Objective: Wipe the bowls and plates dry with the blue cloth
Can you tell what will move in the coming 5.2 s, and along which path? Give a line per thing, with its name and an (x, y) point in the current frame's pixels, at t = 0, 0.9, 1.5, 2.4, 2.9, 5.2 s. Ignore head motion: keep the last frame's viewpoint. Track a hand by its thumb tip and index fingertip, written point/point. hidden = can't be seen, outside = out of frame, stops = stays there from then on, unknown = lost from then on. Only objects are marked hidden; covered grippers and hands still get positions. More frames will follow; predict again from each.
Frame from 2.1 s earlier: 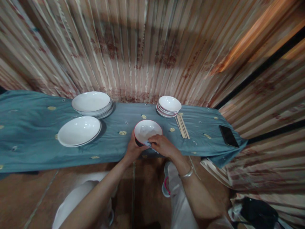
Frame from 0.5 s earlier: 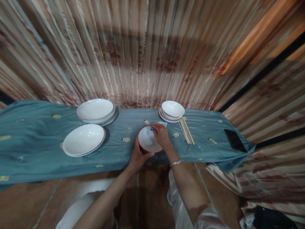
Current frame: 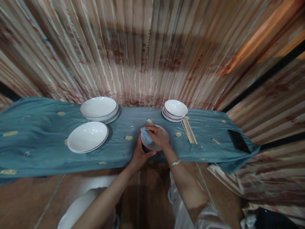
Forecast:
red-rimmed white bowl: (154, 138) (155, 137) (154, 137) (154, 137) (155, 137) (176, 107)
blue cloth: (147, 135) (157, 152) (165, 136) (153, 145) (178, 145) (193, 129)
left hand: (156, 151)/(143, 133) (156, 150)/(144, 133) (156, 150)/(144, 132) (155, 150)/(143, 133) (154, 150)/(144, 132) (170, 121)/(159, 111)
right hand: (149, 132)/(142, 130) (158, 150)/(151, 150) (163, 140)/(159, 142) (152, 145)/(150, 146) (173, 137)/(170, 138) (189, 123)/(186, 119)

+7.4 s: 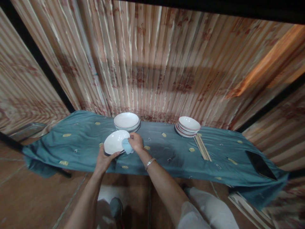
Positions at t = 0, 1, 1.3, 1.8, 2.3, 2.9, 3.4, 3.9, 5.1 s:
blue cloth: (127, 146) (166, 154) (173, 153) (174, 145) (160, 145) (163, 143) (156, 136) (157, 148) (163, 137)
white bowl with flower print: (117, 142) (156, 144) (163, 144) stops
left hand: (119, 150)/(109, 144) (156, 156)/(144, 140) (164, 154)/(153, 140) stops
right hand: (128, 139)/(126, 137) (166, 146)/(165, 143) (173, 146)/(171, 143) (175, 136)/(170, 138) (165, 143)/(161, 138) (163, 147)/(161, 150) (155, 143)/(152, 137) (160, 151)/(155, 153) (165, 140)/(161, 138)

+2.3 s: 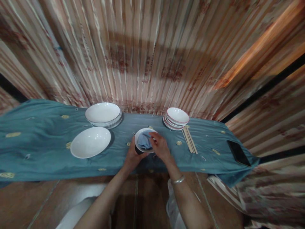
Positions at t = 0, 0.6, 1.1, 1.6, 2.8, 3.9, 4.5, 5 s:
blue cloth: (145, 141) (148, 138) (140, 131) (140, 146) (148, 132) (145, 141) (138, 137) (147, 131)
right hand: (150, 139)/(146, 134) (148, 144)/(147, 146) (139, 139)/(135, 132) (144, 150)/(137, 152) (151, 136)/(146, 133) (148, 141)/(146, 137) (141, 143)/(133, 138) (148, 132)/(144, 129)

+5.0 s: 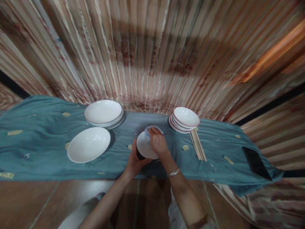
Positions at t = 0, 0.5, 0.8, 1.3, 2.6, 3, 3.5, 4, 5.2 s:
blue cloth: (150, 133) (161, 138) (163, 144) (159, 157) (147, 150) (153, 155) (159, 157) (153, 151) (158, 152)
white bowl with flower print: (150, 144) (151, 144) (151, 144) (154, 145) (156, 143) (156, 144) (156, 144) (156, 143) (159, 145)
left hand: (152, 158)/(137, 137) (152, 158)/(137, 136) (152, 158)/(137, 136) (155, 161)/(143, 137) (158, 159)/(146, 135) (158, 162)/(145, 135) (152, 155)/(145, 135) (147, 147)/(146, 135) (156, 156)/(151, 136)
right hand: (151, 135)/(147, 131) (163, 139)/(160, 139) (167, 145)/(163, 146) (163, 160)/(156, 159) (153, 153)/(143, 151) (157, 158)/(149, 161) (164, 159)/(157, 163) (153, 150)/(146, 150) (159, 153)/(153, 153)

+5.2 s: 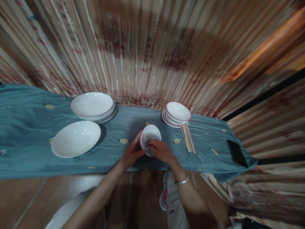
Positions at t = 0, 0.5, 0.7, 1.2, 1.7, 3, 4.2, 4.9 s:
blue cloth: (150, 146) (145, 142) (147, 136) (150, 148) (143, 140) (159, 143) (154, 160) (142, 143)
left hand: (147, 150)/(143, 131) (145, 149)/(141, 130) (144, 148)/(139, 130) (145, 148)/(140, 129) (146, 149)/(141, 130) (146, 149)/(140, 130) (145, 148)/(140, 130) (139, 140)/(141, 130)
right hand: (151, 147)/(145, 147) (146, 144)/(138, 139) (147, 143)/(140, 136) (150, 147)/(144, 148) (145, 141)/(137, 136) (160, 141)/(157, 138) (154, 152)/(149, 157) (144, 139)/(138, 135)

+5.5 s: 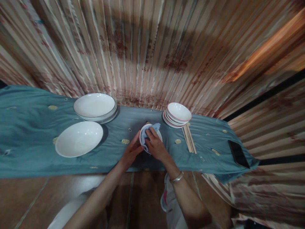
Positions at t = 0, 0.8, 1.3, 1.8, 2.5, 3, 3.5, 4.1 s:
blue cloth: (150, 134) (150, 151) (148, 143) (152, 135) (149, 155) (158, 146) (166, 138) (165, 135)
white bowl with flower print: (151, 139) (151, 139) (151, 139) (151, 139) (151, 138) (148, 138) (145, 138) (144, 135)
left hand: (145, 146)/(142, 131) (146, 146)/(143, 131) (146, 147)/(143, 131) (147, 147)/(143, 131) (145, 146)/(142, 131) (137, 144)/(130, 131) (145, 152)/(149, 150) (144, 139)/(144, 140)
right hand: (146, 140)/(144, 130) (148, 145)/(147, 150) (146, 140)/(141, 135) (150, 141)/(146, 136) (148, 148)/(148, 152) unknown

